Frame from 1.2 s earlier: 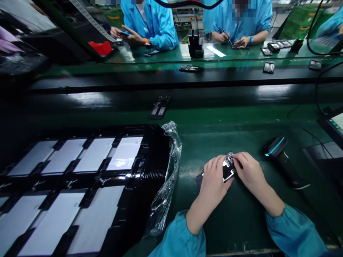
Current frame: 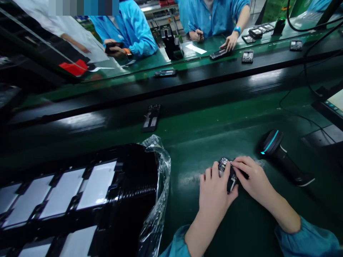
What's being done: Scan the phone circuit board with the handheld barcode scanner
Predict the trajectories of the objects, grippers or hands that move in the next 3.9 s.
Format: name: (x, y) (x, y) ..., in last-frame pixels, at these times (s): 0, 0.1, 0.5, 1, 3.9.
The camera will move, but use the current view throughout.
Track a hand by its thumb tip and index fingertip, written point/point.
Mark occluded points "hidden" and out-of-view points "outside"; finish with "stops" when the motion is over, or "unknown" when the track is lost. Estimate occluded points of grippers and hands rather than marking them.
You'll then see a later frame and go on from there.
opened phone with exposed circuit board: (225, 178) (226, 178) (228, 177) (240, 187) (246, 167)
left hand: (232, 184)/(229, 163) (232, 183)/(228, 163) (230, 181)/(217, 161) (241, 171)/(240, 168) (239, 152)/(236, 146)
right hand: (236, 168)/(229, 165) (236, 169)/(229, 164) (241, 175)/(238, 162) (251, 178)/(250, 170) outside

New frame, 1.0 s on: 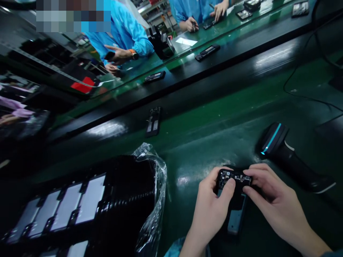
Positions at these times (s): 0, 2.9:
opened phone with exposed circuit board: (233, 198) (247, 168)
left hand: (233, 179)/(233, 175) (235, 152)/(235, 144)
right hand: (247, 186)/(245, 176) outside

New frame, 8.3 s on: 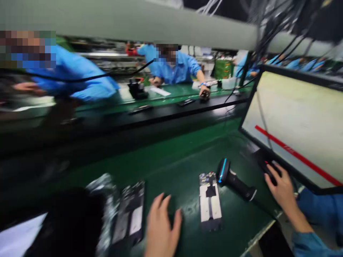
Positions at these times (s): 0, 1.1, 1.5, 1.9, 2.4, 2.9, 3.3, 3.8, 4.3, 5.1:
opened phone with exposed circuit board: (210, 201) (214, 201) (215, 201) (214, 202) (215, 200) (212, 199) (196, 200) (192, 201) (192, 201) (202, 199)
black handheld barcode scanner: (235, 181) (226, 169) (225, 171) (225, 173) (226, 170) (226, 173) (232, 178) (229, 183) (227, 185) (231, 185)
right hand: (268, 179)/(269, 167) (208, 170)/(217, 176) (208, 171)/(217, 178) (210, 170)/(217, 179) (213, 168)/(218, 179) (215, 169)/(219, 180) (216, 175)/(221, 187) (215, 181)/(221, 191) (213, 184)/(219, 193) (245, 185)/(244, 171)

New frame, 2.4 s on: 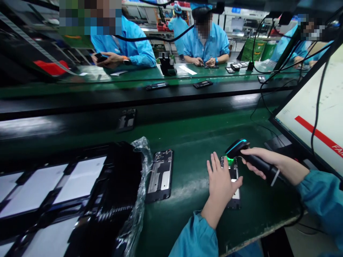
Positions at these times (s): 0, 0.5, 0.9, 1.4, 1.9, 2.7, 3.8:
opened phone with exposed circuit board: (232, 182) (229, 180) (214, 177) (211, 177) (211, 177) (220, 178) (220, 174)
black handheld barcode scanner: (251, 158) (250, 161) (258, 167) (254, 171) (251, 172) stops
left hand: (239, 178)/(223, 160) (232, 177)/(224, 161) (228, 179)/(225, 162) (230, 177)/(223, 160) (229, 176)/(223, 160) (224, 178)/(222, 162) (224, 176)/(219, 161)
right hand: (240, 152)/(243, 163) (241, 154)/(244, 165) (243, 159)/(246, 172) (242, 165)/(246, 176) (240, 167)/(244, 177) (271, 177)/(271, 164) (297, 179)/(300, 166)

